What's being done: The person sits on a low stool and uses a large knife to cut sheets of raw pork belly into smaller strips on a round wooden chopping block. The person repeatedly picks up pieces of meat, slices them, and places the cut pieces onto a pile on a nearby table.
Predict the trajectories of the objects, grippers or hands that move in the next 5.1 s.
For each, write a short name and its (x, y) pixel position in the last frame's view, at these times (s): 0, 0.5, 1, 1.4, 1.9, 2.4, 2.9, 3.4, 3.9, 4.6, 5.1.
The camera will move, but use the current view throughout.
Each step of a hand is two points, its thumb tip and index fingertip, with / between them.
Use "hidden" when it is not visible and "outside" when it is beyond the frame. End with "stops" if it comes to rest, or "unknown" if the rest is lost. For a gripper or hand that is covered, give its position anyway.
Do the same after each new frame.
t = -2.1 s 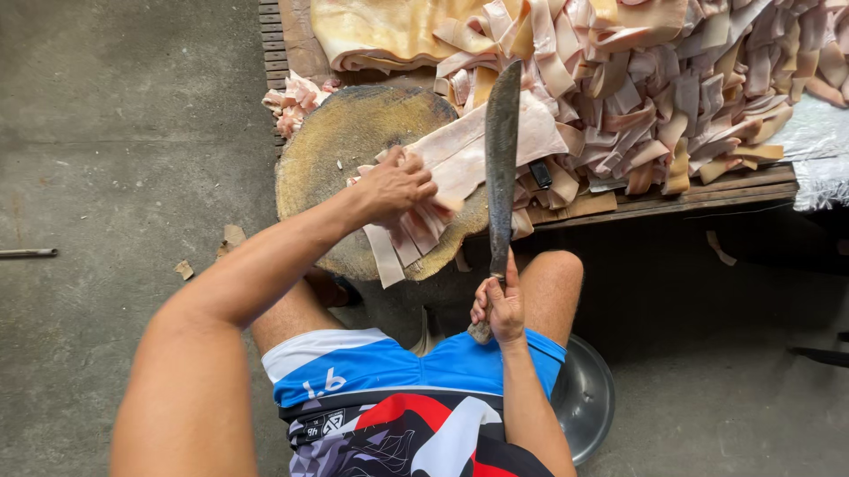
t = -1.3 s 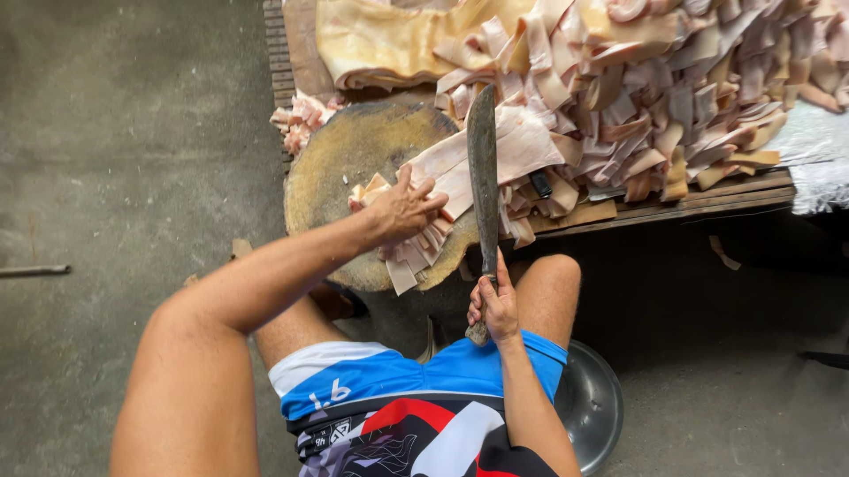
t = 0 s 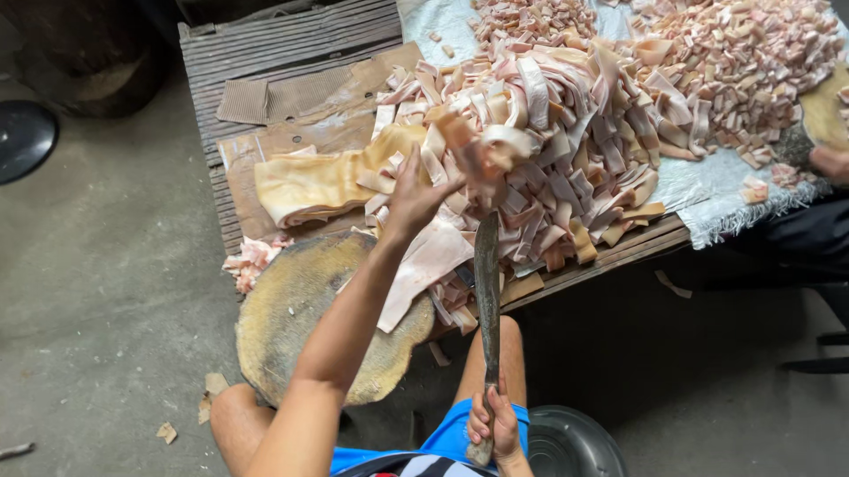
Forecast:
large knife: (490, 325) (494, 321) (396, 291) (350, 287) (356, 284) (372, 284) (363, 289) (332, 283) (379, 236) (363, 239) (345, 275)
pink pork belly sheet: (424, 265) (412, 270) (319, 312) (309, 318) (307, 308) (309, 313) (310, 314) (299, 313) (296, 309) (297, 315) (298, 320)
left hand: (456, 193)/(425, 152) (374, 295)/(371, 289) (266, 331)/(266, 320) (252, 338)/(255, 320) (251, 339)/(253, 319) (254, 337)/(253, 314) (251, 339)/(244, 313) (260, 346)/(250, 320) (257, 343)/(248, 317) (260, 347)/(251, 325) (268, 344)/(258, 316)
right hand: (498, 389)/(497, 362) (496, 377)/(490, 367) (433, 378)/(437, 340) (387, 356)/(384, 323) (397, 359)/(391, 330) (416, 370)/(413, 329) (400, 358)/(394, 330) (373, 359)/(368, 328) (388, 363)/(386, 338) (402, 367)/(402, 337) (388, 361)/(384, 330)

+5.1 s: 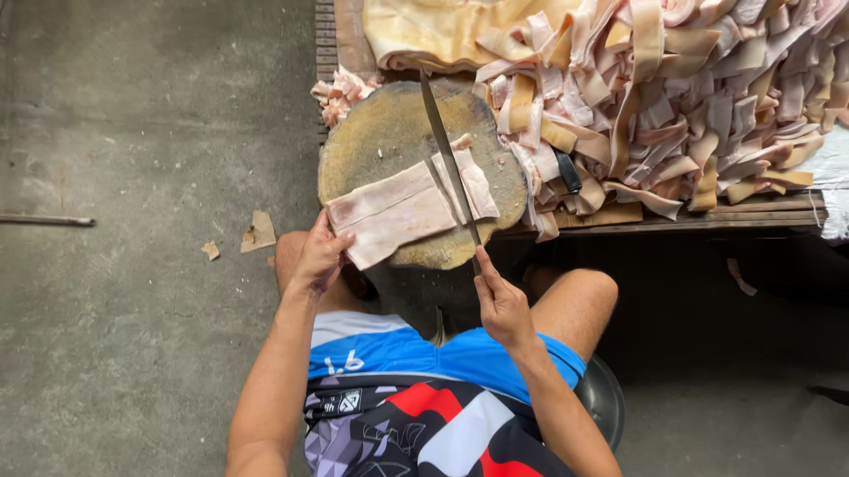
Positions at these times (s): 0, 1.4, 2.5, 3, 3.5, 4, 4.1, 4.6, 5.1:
large knife: (454, 179) (417, 190) (459, 207) (416, 194) (563, 118) (447, 160) (476, 147) (416, 196) (393, 214)
pink pork belly sheet: (391, 213) (382, 224) (381, 221) (409, 211) (404, 206) (399, 208) (395, 209) (394, 215) (405, 219)
bunch of pork strips: (467, 183) (467, 183) (484, 177) (457, 181) stops
left hand: (354, 229)/(347, 199) (361, 234)/(357, 212) (381, 210)/(388, 187) (377, 199)/(383, 187) (364, 196)/(361, 186) (364, 194)/(362, 187) (364, 197)/(362, 191) (363, 196)/(361, 189) (319, 229)/(322, 220)
right hand: (475, 279)/(480, 247) (447, 290)/(451, 258) (476, 277)/(485, 244) (451, 286)/(451, 254) (496, 300)/(486, 287) (475, 288)/(482, 250) (488, 307)/(504, 270) (453, 288)/(453, 254) (432, 307)/(431, 275)

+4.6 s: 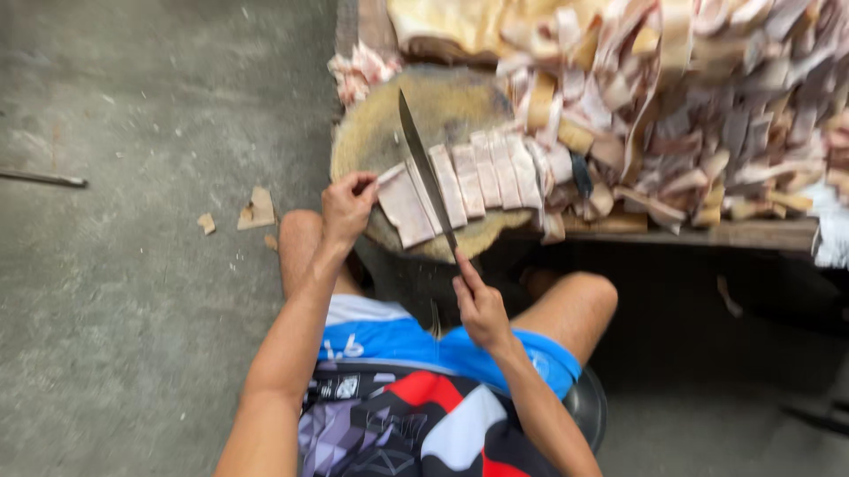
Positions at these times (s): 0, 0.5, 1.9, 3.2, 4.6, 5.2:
large knife: (431, 188) (408, 203) (616, 228) (588, 235) (622, 219) (528, 193)
bunch of pork strips: (491, 174) (491, 174) (610, 159) hidden hidden hidden
long pork belly sheet: (464, 24) (464, 24) (464, 24) (468, 82) (634, 39) (447, 169)
left hand: (378, 182)/(376, 176) (332, 211)/(335, 203) (525, 193)/(548, 167) (391, 90)/(410, 78) outside (294, 193)/(333, 169)
right hand: (459, 282)/(462, 248) (438, 299)/(440, 267) (573, 310)/(586, 287) (555, 300)/(565, 273) (581, 284)/(589, 257) (527, 281)/(539, 246)

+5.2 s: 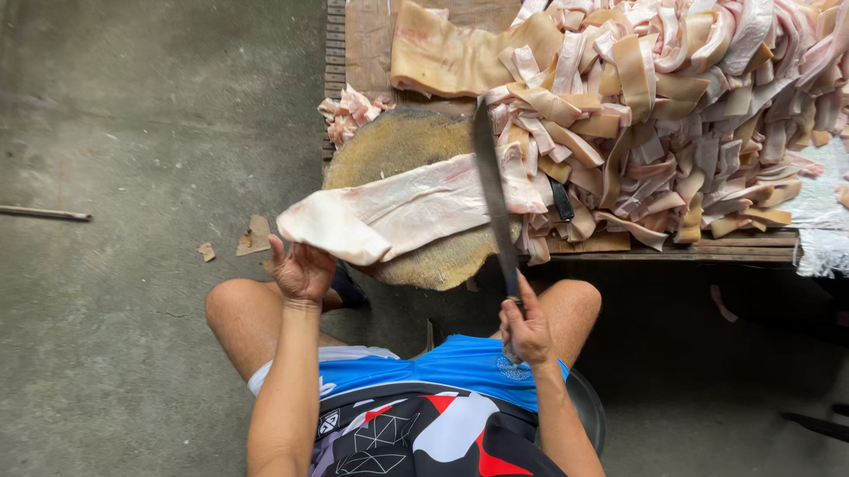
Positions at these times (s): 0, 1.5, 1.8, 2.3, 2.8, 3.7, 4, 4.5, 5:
large knife: (499, 219) (444, 218) (487, 190) (469, 176) (516, 158) (434, 182) (458, 145) (435, 202) (424, 190)
long pork belly sheet: (411, 205) (392, 212) (366, 220) (373, 226) (374, 227) (397, 224) (392, 222) (389, 225) (398, 223)
left hand: (266, 237)/(305, 209) (304, 224)/(308, 211) (320, 220)/(324, 214) (326, 233)/(327, 218) (320, 237)/(322, 223) (354, 227)/(354, 205) (346, 223)/(346, 201) (344, 227)/(346, 205) (356, 217)/(360, 204)
right hand: (505, 306)/(514, 270) (467, 300)/(469, 270) (498, 285)/(504, 256) (488, 281)/(496, 248) (511, 321)/(511, 293) (458, 284)/(461, 252) (487, 303)/(497, 262) (468, 303)/(470, 275) (453, 288)/(458, 258)

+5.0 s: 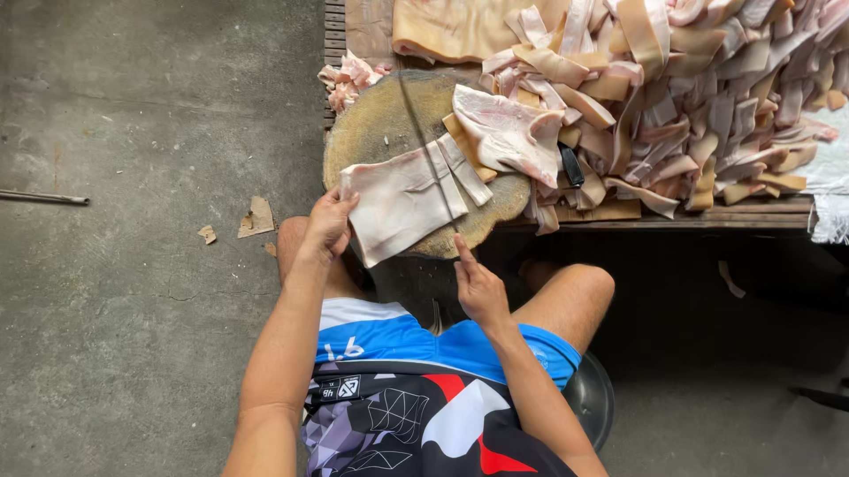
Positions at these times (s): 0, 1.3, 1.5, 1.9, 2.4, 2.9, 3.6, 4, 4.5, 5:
large knife: (430, 166) (439, 164) (433, 179) (486, 194) (477, 187) (427, 177) (459, 162) (438, 162) (455, 162) (433, 158)
bunch of pork strips: (467, 162) (467, 162) (467, 162) (467, 162) (495, 153) (474, 156) (476, 162) (472, 162) (471, 166) (464, 160)
left hand: (358, 195)/(363, 182) (368, 197)/(373, 188) (365, 195)/(370, 183) (364, 190)/(370, 181) (378, 225)/(373, 212) (370, 223)/(379, 223) (379, 233)/(385, 232) (385, 238)/(389, 232) (397, 224)/(402, 221) (393, 223)/(388, 219)
right hand: (458, 267)/(463, 236) (459, 275)/(466, 243) (454, 267)/(459, 234) (477, 282)/(491, 260) (484, 255)/(497, 221) (452, 274)/(458, 239) (471, 253)/(482, 218) (460, 289)/(459, 266) (467, 253)/(476, 220) (461, 277)/(488, 229)

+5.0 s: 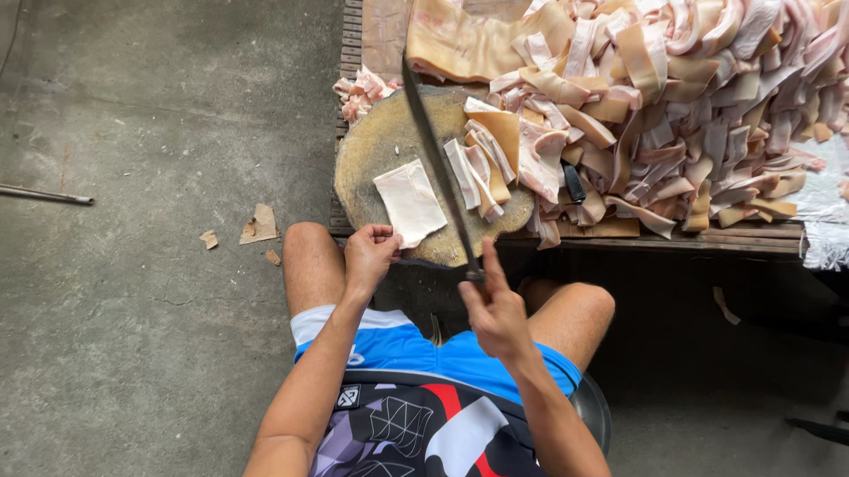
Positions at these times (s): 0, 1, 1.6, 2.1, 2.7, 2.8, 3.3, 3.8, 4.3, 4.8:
large knife: (442, 172) (504, 151) (441, 198) (580, 227) (604, 231) (608, 222) (611, 230) (620, 233) (637, 233) (545, 231)
short pork belly piece: (528, 150) (528, 150) (528, 150) (528, 150) (528, 150) (528, 150) (528, 150) (506, 174) (553, 162) (422, 225)
bunch of pork strips: (479, 170) (479, 170) (479, 170) (499, 189) (490, 203) (493, 192) (674, 47) hidden hidden hidden
left hand: (400, 235)/(394, 231) (392, 246)/(395, 243) (405, 222)/(398, 208) (442, 235)/(509, 180) (468, 201)/(469, 191) (467, 202)/(465, 175) (657, 38)/(644, 44) (463, 165)/(458, 162) (513, 145)/(513, 141) (375, 217)/(376, 206)
right hand: (466, 288)/(493, 241) (506, 306)/(526, 265) (469, 289)/(492, 252) (573, 298)/(551, 284) (585, 297)/(570, 288) (583, 300)/(568, 290) (584, 284)/(575, 282) (594, 280)/(579, 294) (604, 284)/(589, 299) (534, 308)/(523, 308)

